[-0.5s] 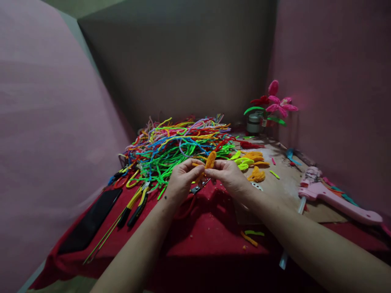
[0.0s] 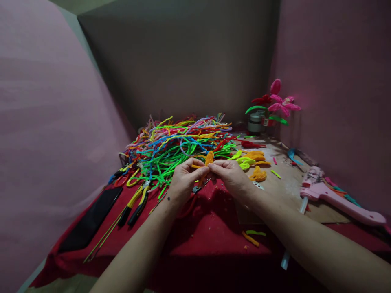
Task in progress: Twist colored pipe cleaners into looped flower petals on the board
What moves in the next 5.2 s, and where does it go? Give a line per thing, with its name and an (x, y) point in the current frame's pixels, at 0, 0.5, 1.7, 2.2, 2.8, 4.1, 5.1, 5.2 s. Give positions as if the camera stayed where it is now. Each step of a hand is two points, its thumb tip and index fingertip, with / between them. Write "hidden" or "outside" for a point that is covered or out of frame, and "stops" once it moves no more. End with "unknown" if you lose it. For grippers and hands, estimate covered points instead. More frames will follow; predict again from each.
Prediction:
orange looped pipe cleaner petal: (209, 160) (211, 162) (216, 159) (218, 160) (224, 154) (220, 156) (213, 163) (213, 164)
scissors with red and yellow handles: (193, 194) (193, 194) (193, 194) (193, 194) (193, 194) (190, 189) (200, 187) (199, 188)
left hand: (208, 168)/(205, 168) (209, 168)/(207, 167) (207, 164)/(206, 168) (222, 176)/(218, 181) (205, 174)/(202, 179) (190, 189)/(194, 179) (196, 186)/(198, 180) (197, 187)/(197, 181)
right hand: (208, 164)/(208, 175) (208, 169)/(208, 174) (210, 164)/(212, 166) (212, 164)/(214, 167) (218, 158)/(222, 159) (219, 160)/(222, 155) (214, 172)/(214, 166) (213, 173)/(214, 166)

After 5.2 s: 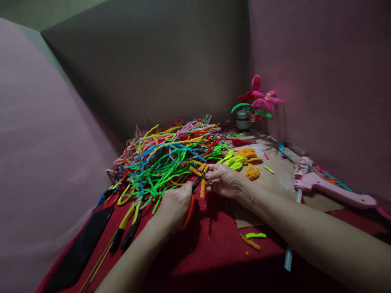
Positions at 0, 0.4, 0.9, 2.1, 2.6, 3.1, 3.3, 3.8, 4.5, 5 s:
orange looped pipe cleaner petal: (203, 170) (205, 170) (199, 173) (195, 175) (193, 175) (196, 178) (196, 179) (193, 174) (187, 170) (204, 166)
scissors with red and yellow handles: (192, 197) (187, 194) (185, 203) stops
left hand: (191, 196)/(192, 189) (185, 191)/(185, 191) (192, 181)/(191, 176) (199, 173)/(198, 176) (200, 178)/(199, 178) (196, 172)/(196, 176) (195, 171)/(196, 177) (192, 172)/(192, 175) (196, 174)/(193, 178) (206, 175)/(205, 178)
right hand: (204, 180)/(205, 172) (204, 176)/(206, 170) (198, 183)/(197, 185) (197, 185)/(198, 187) (198, 186)/(198, 188) (197, 186)/(199, 188) (196, 187)/(199, 189) (197, 183)/(197, 187) (197, 190)/(199, 194) (197, 216)/(197, 222)

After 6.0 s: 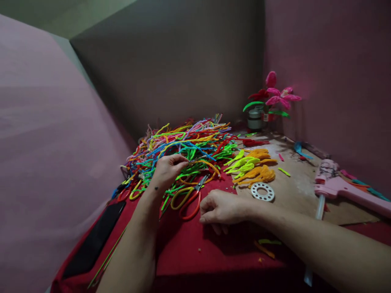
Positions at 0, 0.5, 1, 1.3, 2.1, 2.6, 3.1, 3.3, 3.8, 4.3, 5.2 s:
long orange pipe cleaner: (210, 164) (210, 164) (209, 162) (197, 158) (212, 164) (212, 165) (214, 164) stops
left hand: (189, 164)/(189, 163) (211, 177)/(212, 179) (211, 173)/(213, 174) (191, 153)/(190, 152) (211, 170)/(214, 171) (212, 170)/(215, 174) (214, 168)/(213, 174) (211, 167)/(212, 173) (210, 169)/(212, 168) (211, 169)/(211, 171) (199, 176)/(195, 180)
right hand: (204, 223)/(208, 227) (204, 223)/(206, 227) (203, 223)/(206, 226) (204, 218)/(207, 222) (213, 164)/(215, 163) (213, 165)/(215, 165) (213, 164)/(214, 166) (213, 164)/(215, 167) (214, 161)/(218, 165) (213, 163)/(217, 169) (216, 159)/(219, 164)

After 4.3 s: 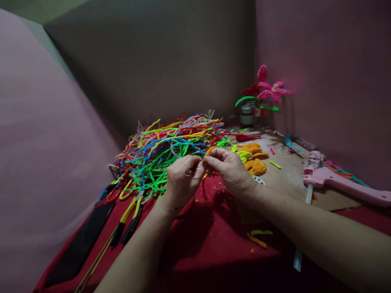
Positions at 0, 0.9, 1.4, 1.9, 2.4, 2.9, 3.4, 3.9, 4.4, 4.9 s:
scissors with red and yellow handles: (185, 208) (185, 208) (180, 200) (190, 189) (198, 183) (199, 180) (199, 181) (181, 189) (183, 207) (183, 207)
long orange pipe cleaner: (206, 156) (206, 158) (210, 155) (209, 152) (213, 148) (212, 149) (213, 149) (211, 149) (211, 147) (214, 149)
left hand: (203, 164)/(204, 166) (191, 172)/(187, 176) (175, 204)/(178, 195) (182, 187)/(187, 175) (189, 184)/(191, 177) (190, 184)/(192, 175) (190, 185)/(191, 178) (179, 190)/(177, 191) (197, 176)/(195, 165) (208, 163)/(212, 167)
right hand: (204, 157)/(209, 163) (207, 153)/(210, 159) (216, 146)/(219, 149) (212, 148)/(216, 149) (211, 152)/(216, 152) (210, 154)/(216, 153) (210, 154)/(216, 153) (216, 145)/(222, 145) (215, 144)/(223, 142) (223, 136)/(228, 135)

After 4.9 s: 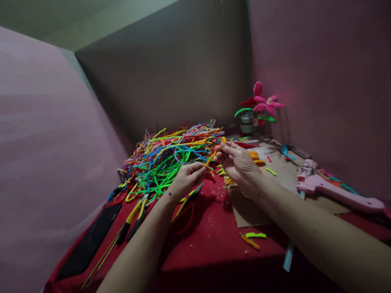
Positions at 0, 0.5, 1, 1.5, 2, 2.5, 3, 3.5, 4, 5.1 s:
long orange pipe cleaner: (213, 156) (214, 159) (215, 164) (212, 164) (207, 155) (205, 171) (208, 167) (201, 168) (199, 168) (195, 167)
left hand: (207, 168)/(211, 172) (192, 176)/(195, 179) (189, 178)/(191, 182) (189, 179)/(189, 184) (193, 172)/(194, 178) (193, 174)/(193, 178) (193, 181)/(183, 188) (195, 167)/(198, 161) (160, 157)/(161, 158) (176, 161)/(178, 159)
right hand: (220, 145)/(225, 144) (235, 132)/(237, 134) (235, 133)/(236, 135) (239, 134)/(240, 133) (219, 151)/(213, 131) (205, 170)/(208, 173) (214, 165)/(215, 168) (205, 168)/(207, 172) (208, 170)/(209, 174) (209, 167)/(211, 172)

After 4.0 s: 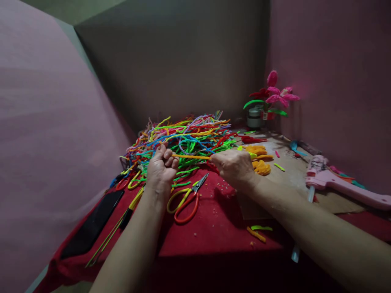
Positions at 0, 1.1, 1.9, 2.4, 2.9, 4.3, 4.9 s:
long orange pipe cleaner: (205, 158) (202, 157) (177, 141) (213, 155) (207, 158) (198, 158) (197, 157)
left hand: (165, 144)/(166, 145) (182, 149)/(183, 147) (152, 141)/(152, 145) (201, 154)/(204, 153) (201, 154)/(201, 152) (205, 156)/(207, 160) (198, 152)/(200, 153)
right hand: (214, 160)/(214, 165) (216, 158)/(217, 164) (222, 152)/(223, 157) (217, 144)/(210, 145) (213, 154)/(211, 158) (209, 166)/(215, 171) (207, 166)/(207, 173)

